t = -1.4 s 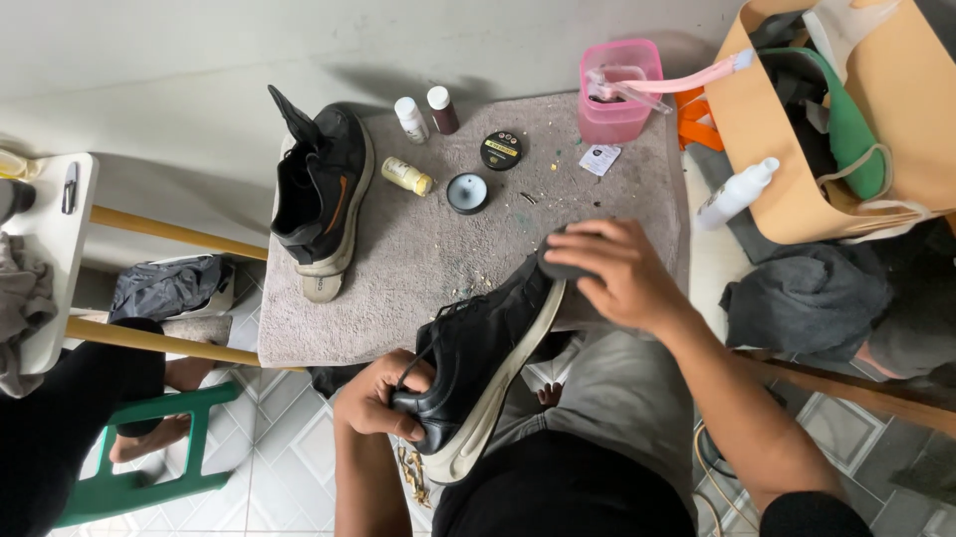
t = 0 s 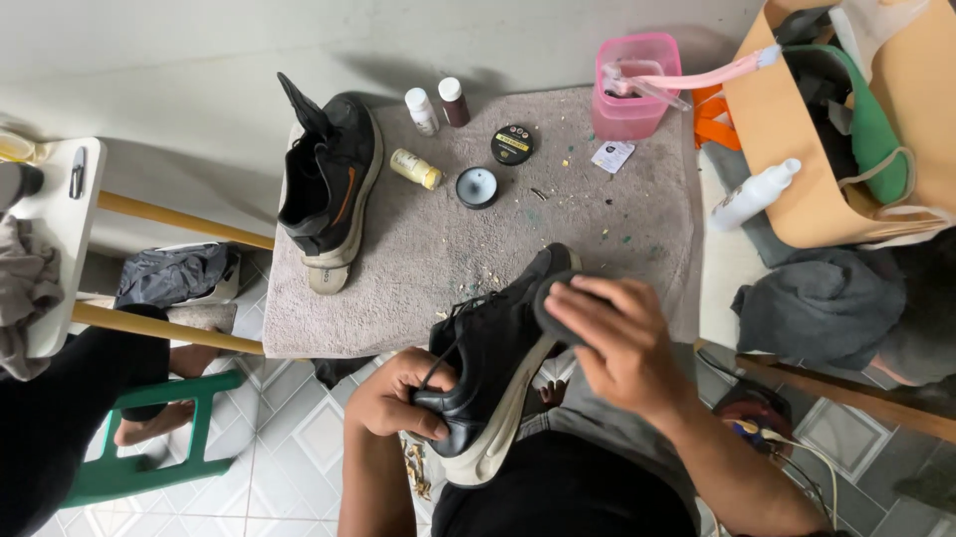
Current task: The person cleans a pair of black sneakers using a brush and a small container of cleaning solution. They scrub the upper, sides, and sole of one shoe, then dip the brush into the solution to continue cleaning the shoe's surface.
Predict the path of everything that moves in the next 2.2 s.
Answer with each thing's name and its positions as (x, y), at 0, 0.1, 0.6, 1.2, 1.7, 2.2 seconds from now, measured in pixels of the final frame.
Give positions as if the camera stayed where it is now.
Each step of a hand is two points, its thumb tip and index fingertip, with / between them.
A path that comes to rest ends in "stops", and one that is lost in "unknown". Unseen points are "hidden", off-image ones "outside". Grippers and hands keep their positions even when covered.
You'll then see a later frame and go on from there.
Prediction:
black sneaker with white sole: (494, 362) (501, 349) (520, 340) (529, 347) (533, 339) (511, 355)
round black sponge pad: (565, 309) (528, 383) (534, 463) (585, 367) (588, 487) (561, 345)
left hand: (446, 437)/(430, 414) (451, 435)/(436, 412) (485, 425)/(480, 399) (506, 394)/(525, 373) (504, 389)/(520, 371) (460, 391)/(481, 374)
right hand: (580, 329)/(550, 302) (544, 425)/(501, 396) (560, 512)/(514, 495) (605, 402)/(567, 371) outside/(565, 510) (584, 370)/(544, 357)

